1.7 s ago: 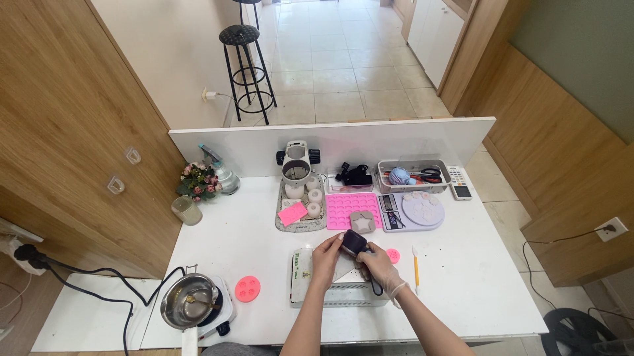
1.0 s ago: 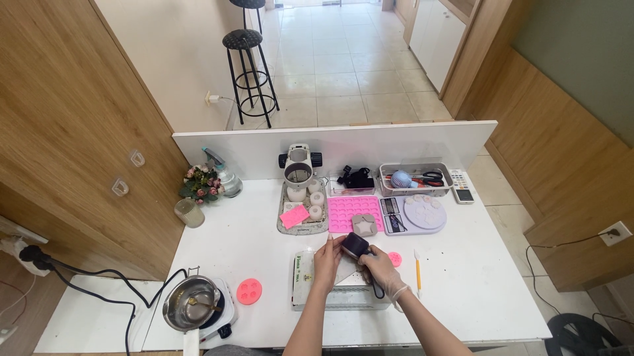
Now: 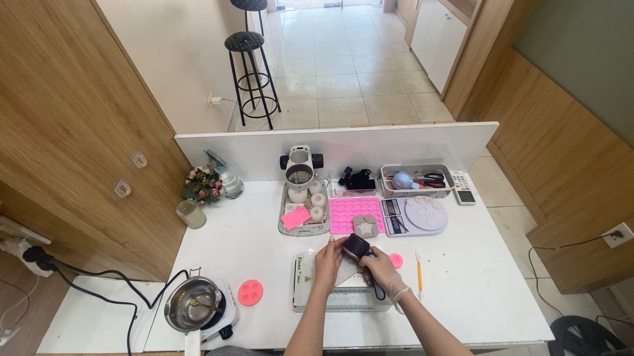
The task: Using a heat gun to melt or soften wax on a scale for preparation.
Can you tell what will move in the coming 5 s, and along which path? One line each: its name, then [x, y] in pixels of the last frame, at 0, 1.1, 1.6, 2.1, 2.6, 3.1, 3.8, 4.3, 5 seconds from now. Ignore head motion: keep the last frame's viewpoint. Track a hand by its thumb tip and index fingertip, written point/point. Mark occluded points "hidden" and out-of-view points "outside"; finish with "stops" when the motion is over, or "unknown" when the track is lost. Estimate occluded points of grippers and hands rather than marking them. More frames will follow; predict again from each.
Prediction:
dark handheld mini fan: [360, 251] [360, 250] [360, 251] [361, 251] [360, 250] [360, 251] [360, 250] [359, 250] [391, 241]
right hand: [363, 261]/[361, 258] [363, 260]/[361, 258] [363, 260]/[361, 256] [363, 261]/[362, 257] [363, 260]/[362, 257] [363, 261]/[361, 258] [363, 261]/[361, 257] [363, 260]/[360, 255] [390, 251]/[389, 252]

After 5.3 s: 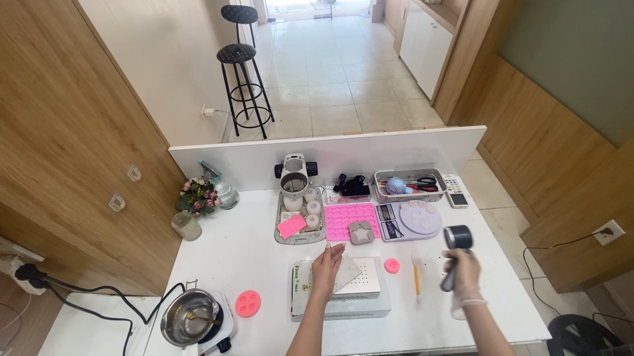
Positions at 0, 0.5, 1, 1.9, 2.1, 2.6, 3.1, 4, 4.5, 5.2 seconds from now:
dark handheld mini fan: [457, 242] [464, 247] [355, 251] stops
right hand: [452, 250]/[451, 250] [460, 256]/[459, 255] [357, 261]/[356, 260] stops

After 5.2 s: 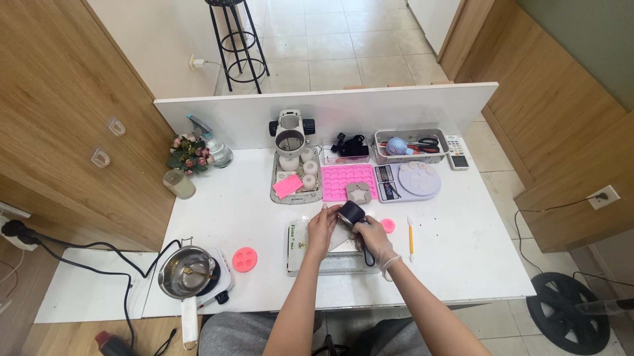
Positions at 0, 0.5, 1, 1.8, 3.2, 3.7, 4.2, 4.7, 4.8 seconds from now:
left hand: [323, 205]/[337, 207] [323, 205]/[337, 206] [319, 210]/[334, 210] [350, 241]/[329, 206] [339, 239]/[326, 221] stops

